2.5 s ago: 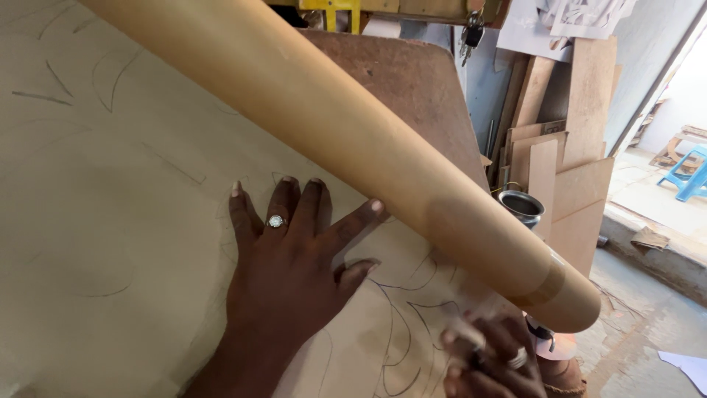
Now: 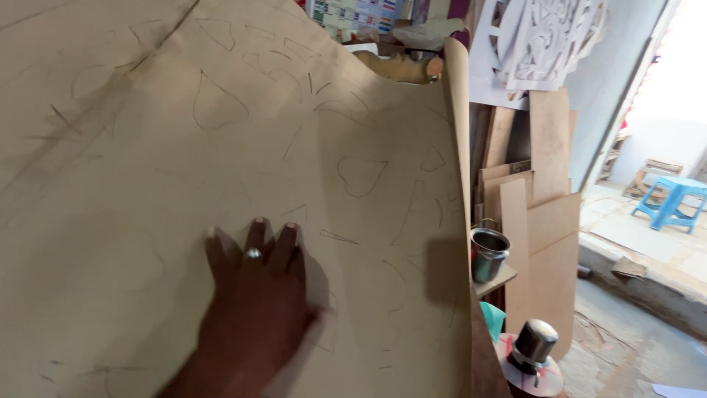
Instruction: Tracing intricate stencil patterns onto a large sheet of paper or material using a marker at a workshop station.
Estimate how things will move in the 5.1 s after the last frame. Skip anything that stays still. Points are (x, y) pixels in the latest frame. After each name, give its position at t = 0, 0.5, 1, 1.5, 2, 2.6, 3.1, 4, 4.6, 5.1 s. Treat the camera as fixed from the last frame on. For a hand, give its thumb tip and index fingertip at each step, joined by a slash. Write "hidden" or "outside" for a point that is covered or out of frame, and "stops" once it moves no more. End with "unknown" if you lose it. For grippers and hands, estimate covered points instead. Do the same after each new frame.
large brown paper sheet with traced patterns: (249, 199) (235, 205) (234, 223) (279, 227) stops
black marker pen: hidden hidden (464, 377) (449, 397) (392, 392) outside outside (395, 397) (397, 395) (398, 390)
left hand: (311, 321)/(297, 245) (367, 343)/(337, 261) (342, 357)/(342, 286) (340, 360)/(342, 286) (341, 368)/(333, 280) (338, 369)/(328, 284) stops

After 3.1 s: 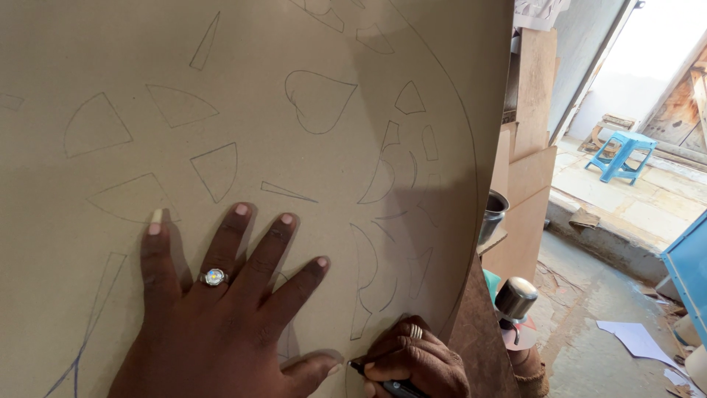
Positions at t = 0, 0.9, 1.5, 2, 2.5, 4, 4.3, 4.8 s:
black marker pen: (391, 385) (394, 383) (395, 379) (397, 374) (398, 372) (424, 379) (422, 381) (418, 378)
right hand: (363, 374)/(377, 370) (359, 372)/(374, 366) (364, 366)/(375, 362) (366, 360)/(376, 353) (367, 362)/(376, 353) (383, 366)/(394, 365) stops

